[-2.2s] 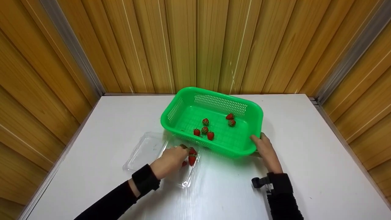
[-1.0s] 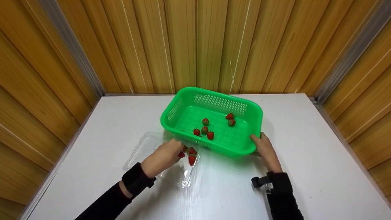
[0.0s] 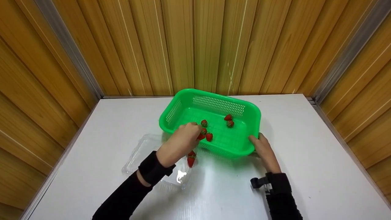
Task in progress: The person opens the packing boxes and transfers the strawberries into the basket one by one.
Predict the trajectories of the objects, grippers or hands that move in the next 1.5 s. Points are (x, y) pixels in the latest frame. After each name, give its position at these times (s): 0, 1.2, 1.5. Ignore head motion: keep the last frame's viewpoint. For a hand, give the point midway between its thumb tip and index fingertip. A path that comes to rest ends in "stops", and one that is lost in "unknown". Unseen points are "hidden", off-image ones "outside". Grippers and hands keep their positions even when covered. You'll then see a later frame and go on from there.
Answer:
red strawberry: (201, 137) (210, 128) (211, 128)
left hand: (200, 141) (211, 132) (211, 132)

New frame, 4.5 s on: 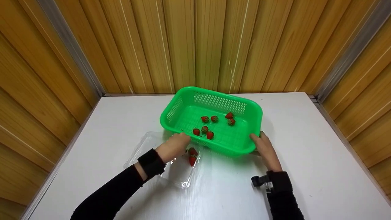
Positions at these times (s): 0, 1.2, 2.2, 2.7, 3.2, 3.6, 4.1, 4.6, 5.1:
red strawberry: hidden (186, 145) (196, 129) (200, 126) (207, 124) (210, 125) (210, 126) (209, 130) (205, 136)
left hand: (186, 151) (186, 148) (195, 135) (200, 131) (205, 129) (210, 130) (212, 130) (209, 128) (205, 125)

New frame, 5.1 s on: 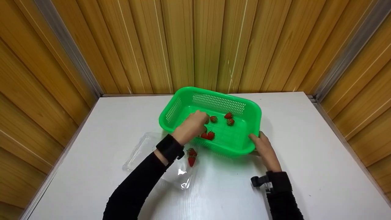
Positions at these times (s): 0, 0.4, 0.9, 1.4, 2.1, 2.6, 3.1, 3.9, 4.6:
red strawberry: (191, 161) (191, 161) (191, 161) (191, 162) (190, 164) (188, 163) (187, 159) (195, 129) (210, 126)
left hand: (204, 125) (197, 138) (190, 161) (194, 165) (194, 166) (190, 167) (191, 162) (196, 135) (210, 125)

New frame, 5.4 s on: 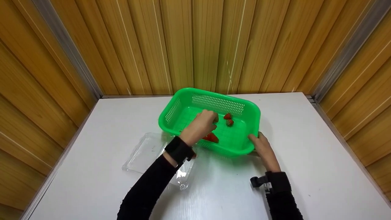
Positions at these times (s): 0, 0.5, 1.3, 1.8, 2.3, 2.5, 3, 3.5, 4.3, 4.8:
red strawberry: (194, 156) (194, 156) (194, 156) (194, 156) (193, 156) (192, 157) (190, 159) (187, 160) (179, 150) hidden
left hand: (216, 126) (212, 131) (195, 157) (191, 160) (196, 160) (194, 160) (193, 161) (191, 161) (180, 152) unknown

